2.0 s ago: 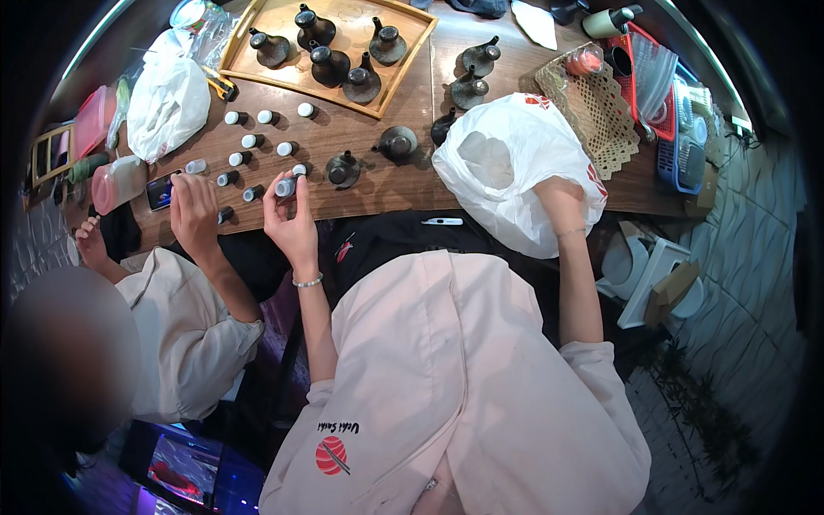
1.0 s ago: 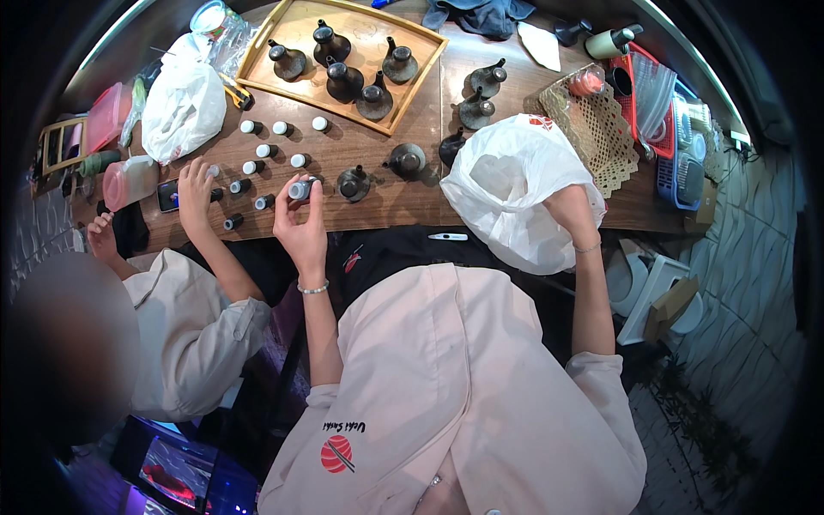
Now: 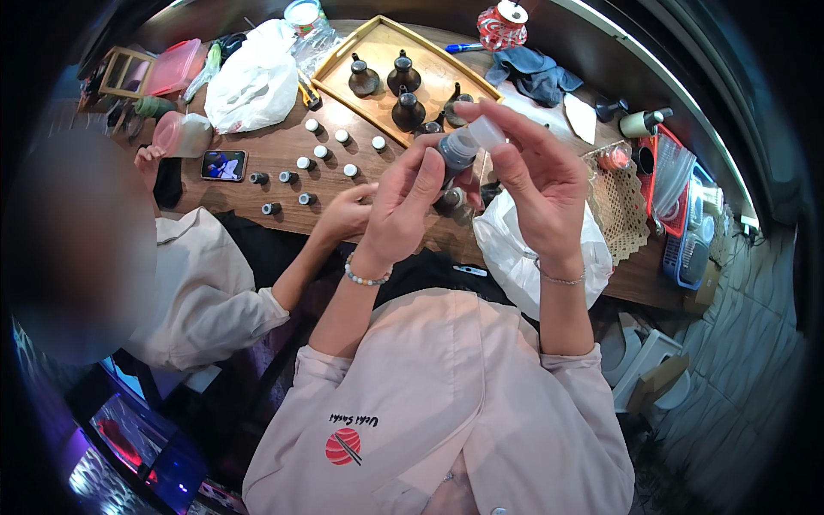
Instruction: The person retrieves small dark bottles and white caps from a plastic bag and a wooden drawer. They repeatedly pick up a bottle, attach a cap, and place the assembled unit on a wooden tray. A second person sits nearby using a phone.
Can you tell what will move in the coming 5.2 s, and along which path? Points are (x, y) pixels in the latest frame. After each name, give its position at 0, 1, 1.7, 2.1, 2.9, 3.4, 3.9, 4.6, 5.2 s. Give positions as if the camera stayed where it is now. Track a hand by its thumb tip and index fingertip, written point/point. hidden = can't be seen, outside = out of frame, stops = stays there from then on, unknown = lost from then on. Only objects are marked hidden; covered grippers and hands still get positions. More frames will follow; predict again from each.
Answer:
small dark sauce bottle: (455, 152) (468, 200) (477, 193) (473, 196) (466, 160) (438, 163) (373, 179) (383, 180) (381, 179)
white bottle cap: (485, 134) (499, 181) (505, 185) (501, 188) (481, 147) (439, 149) (376, 174) stops
left hand: (427, 152)/(468, 144) (458, 138)/(497, 218) (463, 139)/(476, 208) (449, 133)/(478, 194) (449, 119)/(476, 162) (442, 161)/(451, 154) (381, 179)/(376, 163) (389, 186)/(381, 162) (324, 204)/(292, 202)
right hand: (494, 154)/(479, 108) (522, 188)/(484, 166) (495, 213)/(509, 164) (467, 213)/(528, 191) (472, 157)/(481, 118) (542, 163)/(537, 151) (576, 264)/(574, 260) (566, 258)/(568, 263) (568, 258)/(571, 257)

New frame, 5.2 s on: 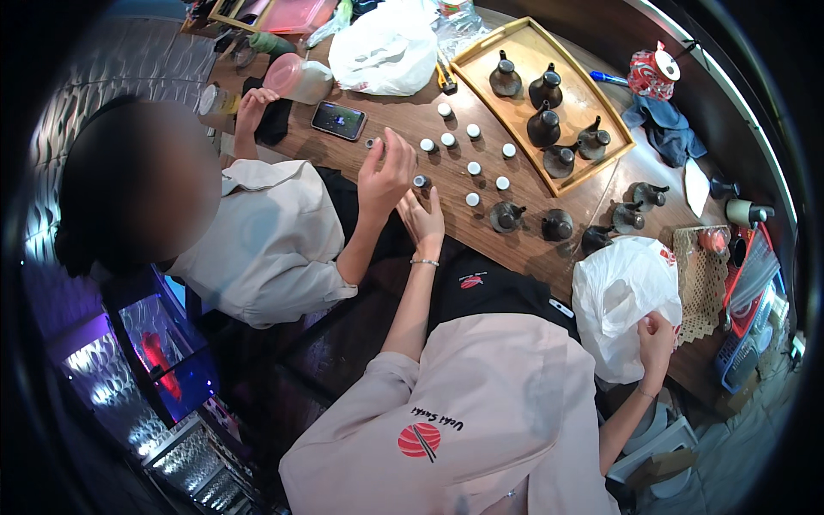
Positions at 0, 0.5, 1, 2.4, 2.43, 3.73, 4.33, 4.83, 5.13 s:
small dark sauce bottle: (421, 182) (420, 183) (458, 199) (606, 258) (605, 261) (593, 229) (585, 223) (575, 214) (552, 209)
white bottle cap: hidden hidden hidden (630, 260) (629, 263) (609, 235) (599, 226) (591, 218) (561, 203)
left hand: (434, 189)/(403, 178) (431, 185)/(414, 180) (467, 207)/(455, 187) (622, 270)/(629, 237) (621, 274)/(628, 241) (610, 252)/(610, 228) (599, 240)/(607, 217) (586, 231)/(587, 209) (570, 215)/(556, 201)
right hand: (642, 322)/(644, 322) (635, 322)/(640, 317) (657, 335)/(663, 327) (640, 274)/(627, 237) (640, 276)/(627, 240) (607, 248)/(616, 230) (588, 242)/(608, 226) (591, 231)/(601, 211) (621, 233)/(633, 218)

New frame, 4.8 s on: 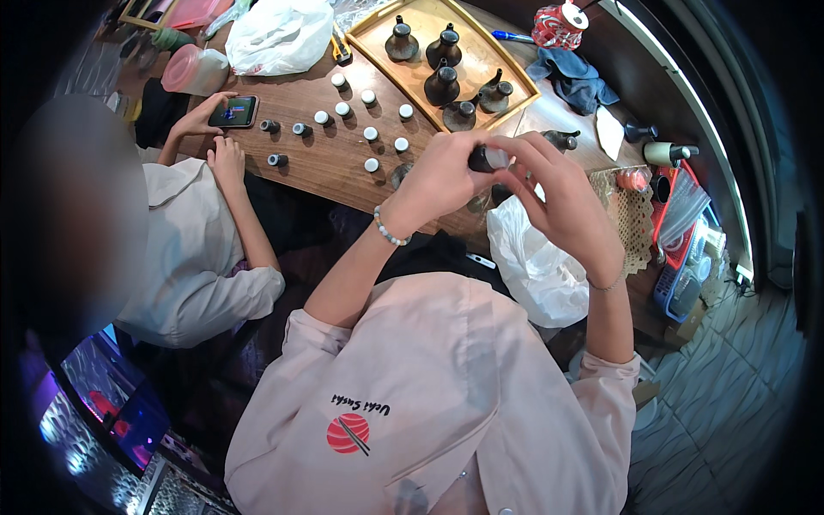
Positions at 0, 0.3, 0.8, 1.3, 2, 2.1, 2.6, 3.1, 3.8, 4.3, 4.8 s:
small dark sauce bottle: (480, 158) (455, 156) (323, 160) (346, 162) stops
small dark sauce bottle: (278, 160) (278, 160) (278, 160) (278, 160) (276, 162) (277, 162) (288, 168) (327, 140) (505, 151) (499, 181) (513, 189)
white bottle cap: (497, 156) (466, 149) (326, 154) (345, 159) stops
white bottle cap: hidden hidden hidden hidden hidden hidden hidden (589, 263) (548, 140) (532, 174) (538, 184)
left hand: (495, 175)/(493, 153) (476, 162)/(459, 150) (330, 159)/(317, 153) (349, 173)/(319, 160) (288, 154)/(276, 158) (288, 155)/(278, 158) (300, 167)/(287, 164) (344, 146)/(329, 132) (506, 170)/(511, 133) (500, 154)/(524, 168) (510, 144)/(518, 191)
right hand: (499, 169)/(507, 149) (533, 168)/(544, 154) (573, 273)/(572, 268) (564, 267)/(567, 269) (565, 257)/(566, 249) (565, 256)/(566, 246) (572, 253)/(574, 240) (590, 259)/(592, 253) (545, 162)/(564, 139) (528, 198)/(529, 150) (542, 197)/(537, 166)

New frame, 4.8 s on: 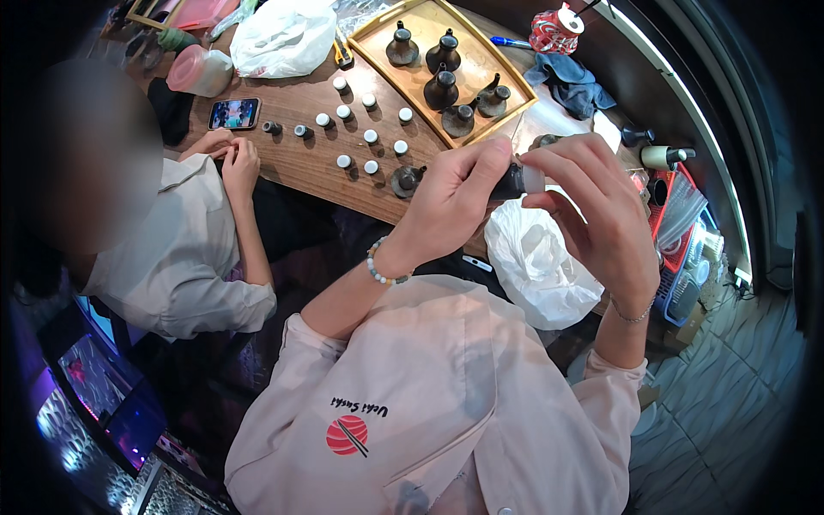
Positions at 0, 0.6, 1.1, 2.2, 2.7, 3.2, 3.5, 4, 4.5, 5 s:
small dark sauce bottle: (507, 182) (496, 168) (481, 158) (431, 147) (320, 159) stops
small dark sauce bottle: (303, 131) (303, 131) (303, 131) (303, 131) (303, 131) (303, 131) (300, 134) (289, 120) (338, 79) (382, 83)
white bottle cap: (533, 179) (520, 165) (502, 154) (439, 134) (320, 156) stops
left hand: (504, 139)/(513, 186) (495, 128)/(503, 176) (481, 123)/(491, 170) (445, 151)/(445, 143) (332, 158)/(318, 152) (310, 134)/(288, 134) (314, 132)/(299, 130) (305, 120)/(293, 110) (350, 90)/(357, 72) (374, 84)/(399, 52)
right hand: (536, 191)/(531, 159) (513, 184)/(527, 151) (508, 162)/(512, 136) (559, 203)/(557, 189) (568, 263)/(570, 255) (563, 261)/(567, 263) (560, 264)/(564, 259) (571, 260)/(574, 255) (605, 251)/(603, 254) (574, 179)/(567, 173)

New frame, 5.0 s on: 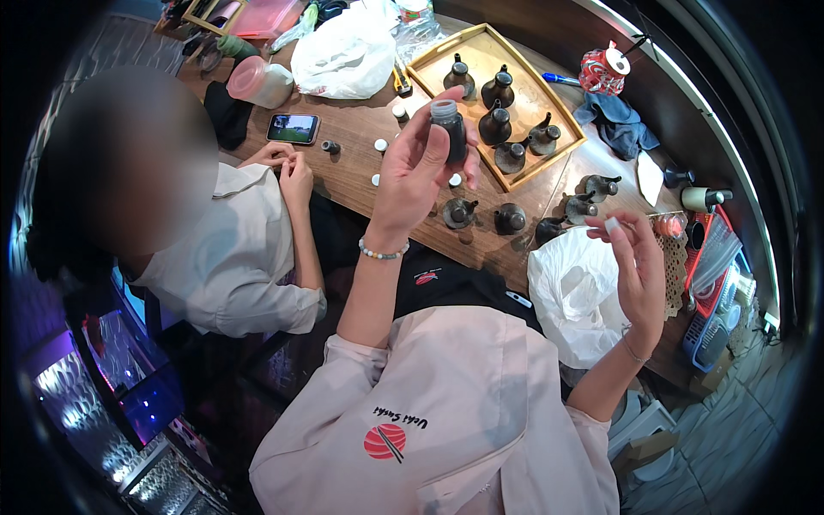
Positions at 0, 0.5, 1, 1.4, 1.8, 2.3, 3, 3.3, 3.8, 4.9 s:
small dark sauce bottle: (448, 133) (483, 140) (526, 181) (550, 187) (547, 199) (549, 206) (545, 199) (553, 184) (551, 197) (550, 182)
white bottle cap: (613, 225) (606, 227) (624, 192) (580, 178) (578, 195) (571, 202) (565, 198) (580, 176) (568, 194) (567, 181)
left hand: (437, 127)/(460, 94) (487, 161)/(502, 100) (543, 203)/(540, 153) (572, 220)/(560, 166) (571, 211)/(567, 177) (573, 224)/(569, 191) (572, 216)/(560, 189) (579, 207)/(564, 175) (575, 218)/(574, 181) (577, 208)/(580, 171)
right hand: (614, 227)/(608, 219) (609, 222)/(591, 221) (600, 203)/(606, 152) (577, 192)/(562, 144) (576, 216)/(570, 172) (578, 221)/(558, 181) (545, 211)/(572, 189) (562, 214)/(597, 197) (569, 212)/(564, 175) (554, 199)/(565, 167)

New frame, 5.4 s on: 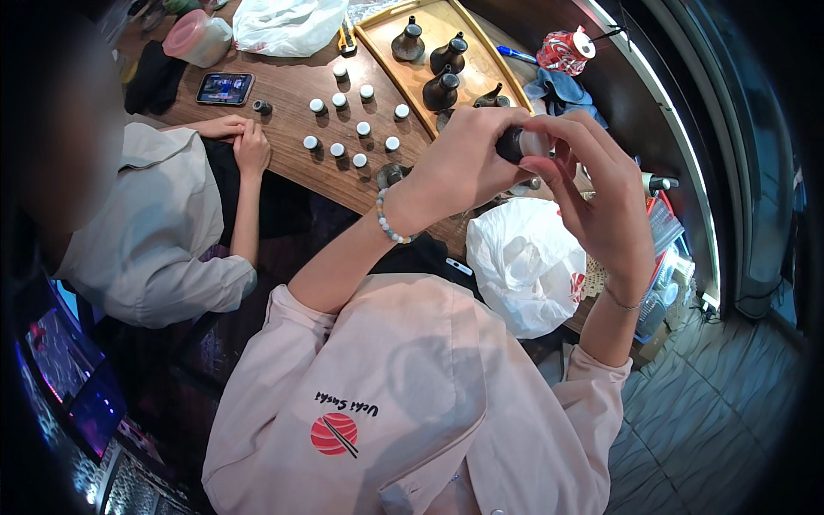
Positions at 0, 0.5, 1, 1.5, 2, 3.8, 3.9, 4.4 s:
small dark sauce bottle: (510, 144) (514, 142) (510, 147) (511, 137) (498, 127) (344, 113) stops
white bottle cap: (534, 144) (537, 137) (532, 142) (531, 131) (519, 124) (342, 109) stops
left hand: (533, 168)/(533, 131) (540, 176)/(537, 134) (535, 167)/(533, 137) (546, 170)/(534, 126) (537, 147)/(521, 98) (294, 134)/(273, 121) (306, 127)/(287, 113) (309, 126)/(290, 115)
right hand: (524, 162)/(530, 123) (526, 147)/(543, 123) (516, 150)/(537, 132) (521, 158)/(532, 121) (515, 160)/(538, 108) (526, 289)/(532, 284) (523, 288)/(529, 283) (513, 285)/(516, 275)

